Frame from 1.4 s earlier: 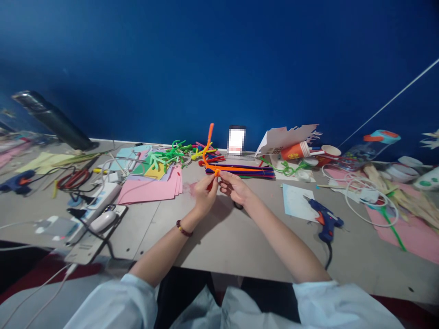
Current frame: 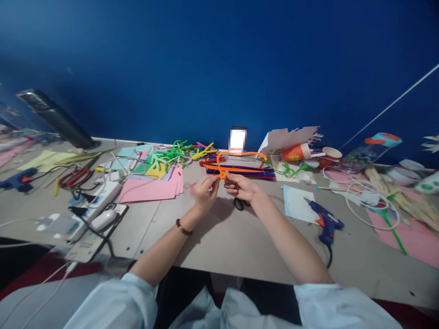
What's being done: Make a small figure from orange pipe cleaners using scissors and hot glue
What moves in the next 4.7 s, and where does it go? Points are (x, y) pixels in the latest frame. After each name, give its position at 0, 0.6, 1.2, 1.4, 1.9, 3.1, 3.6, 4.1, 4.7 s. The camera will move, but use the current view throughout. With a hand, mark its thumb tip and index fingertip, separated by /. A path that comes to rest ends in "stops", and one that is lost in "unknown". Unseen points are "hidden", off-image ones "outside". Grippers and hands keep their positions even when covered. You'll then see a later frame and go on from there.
right hand: (223, 173)/(228, 177) (223, 174)/(229, 177) (223, 169)/(225, 173) (223, 171)/(223, 175) (219, 175)/(218, 174) (221, 175)/(219, 174) (222, 174)/(222, 175) (222, 174)/(222, 175) (219, 179)/(215, 179)

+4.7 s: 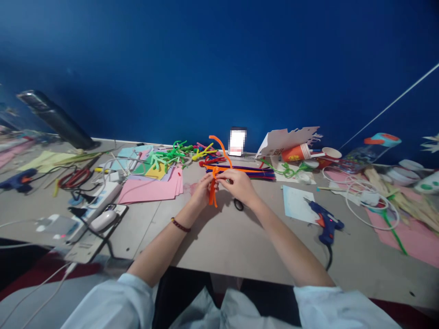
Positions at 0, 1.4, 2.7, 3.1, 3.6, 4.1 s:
left hand: (216, 175)/(216, 178) (219, 180)/(216, 189) (216, 178)/(216, 175) stops

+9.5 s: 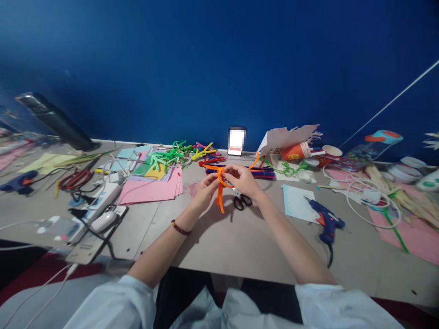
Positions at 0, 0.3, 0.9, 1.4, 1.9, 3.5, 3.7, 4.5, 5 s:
left hand: (221, 179)/(221, 177) (219, 177)/(217, 178) (217, 175)/(215, 179) (222, 181)/(223, 183) (225, 186)/(225, 184) (217, 177)/(216, 182) (219, 179)/(217, 182) (221, 180)/(219, 184) (225, 182)/(222, 187)
right hand: (223, 174)/(224, 174) (221, 178)/(224, 177) (223, 178)/(221, 178) (225, 182)/(222, 178) (228, 183)/(227, 179) (319, 218)/(327, 220) (326, 228)/(335, 239) (324, 230)/(328, 236) (324, 237)/(333, 239)

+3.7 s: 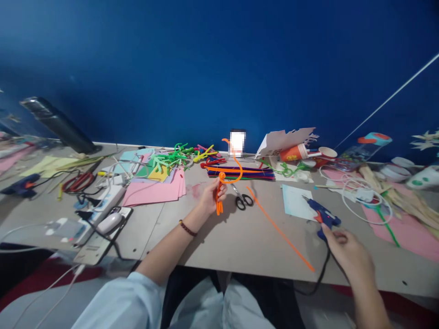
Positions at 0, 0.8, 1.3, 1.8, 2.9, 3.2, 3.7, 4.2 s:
orange pipe cleaner figure: (222, 178) (224, 179) (228, 182) (227, 181) (230, 184) stops
blue hot glue gun: (324, 216) (323, 217) (328, 219) (341, 222) (275, 213) (252, 210) stops
left hand: (222, 180)/(220, 183) (224, 181)/(221, 185) (227, 183)/(224, 188) (226, 183)/(224, 187) (229, 185)/(229, 190) (230, 188)/(230, 192) stops
right hand: (324, 226)/(332, 236) (322, 228)/(325, 234) (322, 234)/(330, 236) (333, 234)/(336, 236) unknown

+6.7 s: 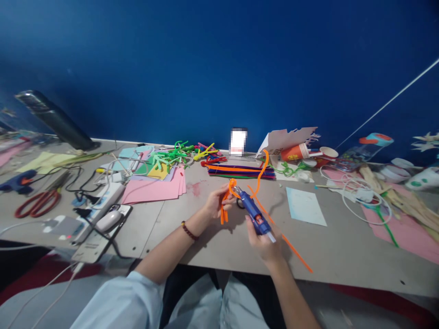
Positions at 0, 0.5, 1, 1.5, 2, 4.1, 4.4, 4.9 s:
blue hot glue gun: (254, 213) (255, 213) (259, 211) (261, 211) hidden hidden (320, 216) (320, 216)

